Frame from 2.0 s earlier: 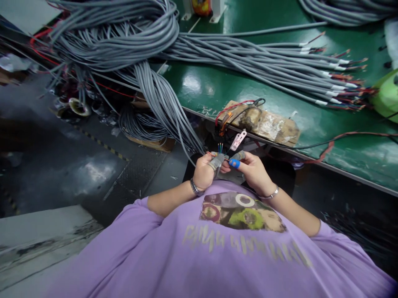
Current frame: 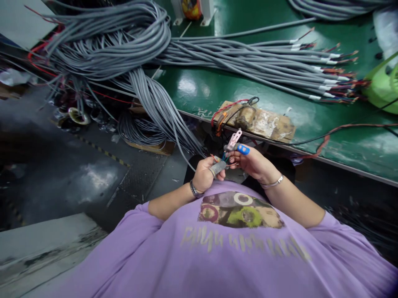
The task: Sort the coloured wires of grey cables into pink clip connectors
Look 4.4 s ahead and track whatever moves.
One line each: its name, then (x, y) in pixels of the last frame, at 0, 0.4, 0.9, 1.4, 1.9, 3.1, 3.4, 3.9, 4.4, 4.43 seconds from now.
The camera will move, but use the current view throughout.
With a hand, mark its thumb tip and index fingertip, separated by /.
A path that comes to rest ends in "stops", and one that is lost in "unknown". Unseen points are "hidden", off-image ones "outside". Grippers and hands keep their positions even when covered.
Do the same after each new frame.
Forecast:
grey cable with coloured wires: (222, 162) (225, 157) (225, 154) (226, 155) (227, 161) (226, 161) (225, 158) stops
left hand: (225, 162)/(222, 169) (227, 158)/(225, 164) (229, 155)/(227, 160) (228, 157)/(226, 160) (233, 164)/(227, 171) (230, 162)/(226, 169) (227, 158)/(227, 165) (229, 158)/(227, 165) (225, 159)/(223, 165) (225, 159)/(223, 164)
right hand: (237, 148)/(230, 150) (241, 131)/(231, 143) (246, 131)/(232, 147) (245, 125)/(232, 135) (250, 125)/(230, 139) (250, 125)/(229, 140) (242, 130)/(232, 141) (244, 124)/(231, 135) (245, 127)/(233, 138) (244, 127)/(233, 138)

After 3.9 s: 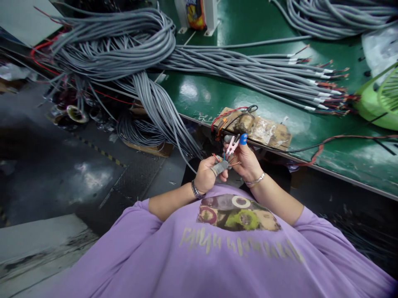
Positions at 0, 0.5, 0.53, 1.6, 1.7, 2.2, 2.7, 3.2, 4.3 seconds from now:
right hand: (243, 130)/(230, 141) (244, 133)/(231, 143) (243, 134)/(232, 144) (246, 133)/(230, 146) (248, 133)/(229, 147) (239, 139)/(231, 146) (238, 139)/(230, 144) (240, 138)/(229, 145) (233, 158)/(228, 161)

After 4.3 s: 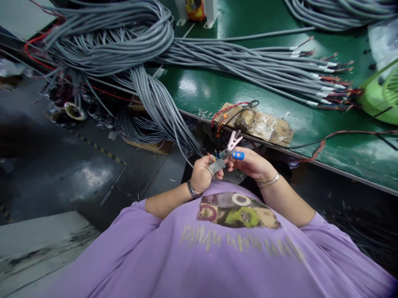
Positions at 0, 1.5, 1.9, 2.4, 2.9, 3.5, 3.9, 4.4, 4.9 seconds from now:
left hand: (223, 161)/(220, 166) (228, 157)/(226, 165) (226, 160)/(221, 164) (223, 160)/(222, 166) (223, 158)/(221, 162) (229, 152)/(224, 158) (226, 157)/(222, 162) (224, 154)/(219, 158) (225, 154)/(220, 158)
right hand: (233, 155)/(228, 157) (249, 128)/(231, 141) (232, 163)/(231, 160) (228, 159)/(229, 158) (242, 137)/(236, 146) (246, 128)/(231, 142) (249, 128)/(229, 143) (239, 135)/(233, 143) (241, 128)/(231, 137)

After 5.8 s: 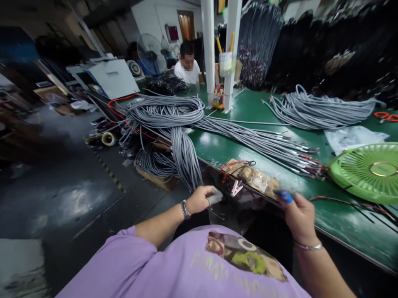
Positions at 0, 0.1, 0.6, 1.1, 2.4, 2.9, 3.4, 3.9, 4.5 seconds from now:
grey cable with coloured wires: (211, 197) (210, 186) hidden hidden hidden hidden hidden hidden hidden
small bunch of grey cables: hidden hidden hidden (254, 155) (262, 157) (224, 169) (224, 199) (225, 232) (212, 206)
left hand: (223, 199)/(221, 198) (222, 183)/(220, 183) (245, 152)/(251, 146) (253, 159)/(255, 151) (261, 158)/(263, 154) (235, 172)/(230, 171) unknown

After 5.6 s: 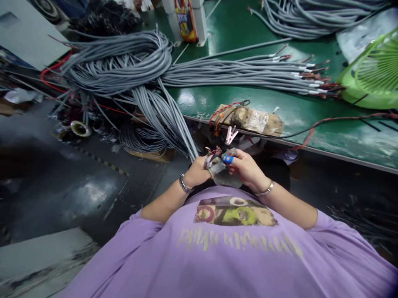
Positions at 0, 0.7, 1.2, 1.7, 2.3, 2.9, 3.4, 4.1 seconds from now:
small bunch of grey cables: (208, 162) (196, 155) (203, 159) (198, 157) (195, 157) (196, 157) (196, 157) (206, 160)
left hand: (226, 170)/(218, 170) (217, 153)/(214, 159) (224, 158)/(216, 161) (219, 155)/(217, 162) (214, 152)/(214, 158) (217, 152)/(216, 160) (217, 156)/(215, 164) (226, 164)/(219, 169)
right hand: (222, 159)/(226, 159) (220, 159)/(222, 160) (219, 153)/(222, 155) (220, 151)/(222, 153) (218, 161)/(220, 160) (219, 153)/(223, 153) (223, 153)/(221, 151) (217, 154)/(221, 156)

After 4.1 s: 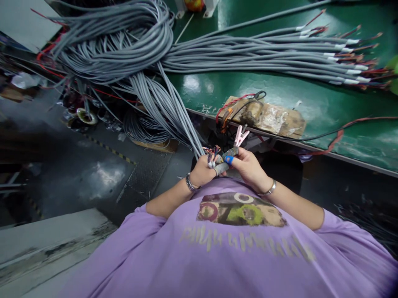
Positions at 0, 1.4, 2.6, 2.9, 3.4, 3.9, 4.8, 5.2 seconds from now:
small bunch of grey cables: (211, 162) (202, 157) (212, 143) (212, 142) (212, 142) (207, 152) (208, 150) (202, 153)
left hand: (233, 168)/(225, 172) (225, 155)/(222, 161) (236, 157)/(229, 163) (235, 157)/(226, 162) (235, 156)/(225, 162) (233, 163)/(225, 169) (233, 157)/(226, 166) (228, 153)/(223, 163)
right hand: (224, 157)/(227, 158) (230, 155)/(232, 154) (252, 128)/(240, 139) (249, 122)/(235, 131) (250, 121)/(234, 132) (256, 121)/(233, 137) (252, 123)/(236, 136) (247, 126)/(235, 138)

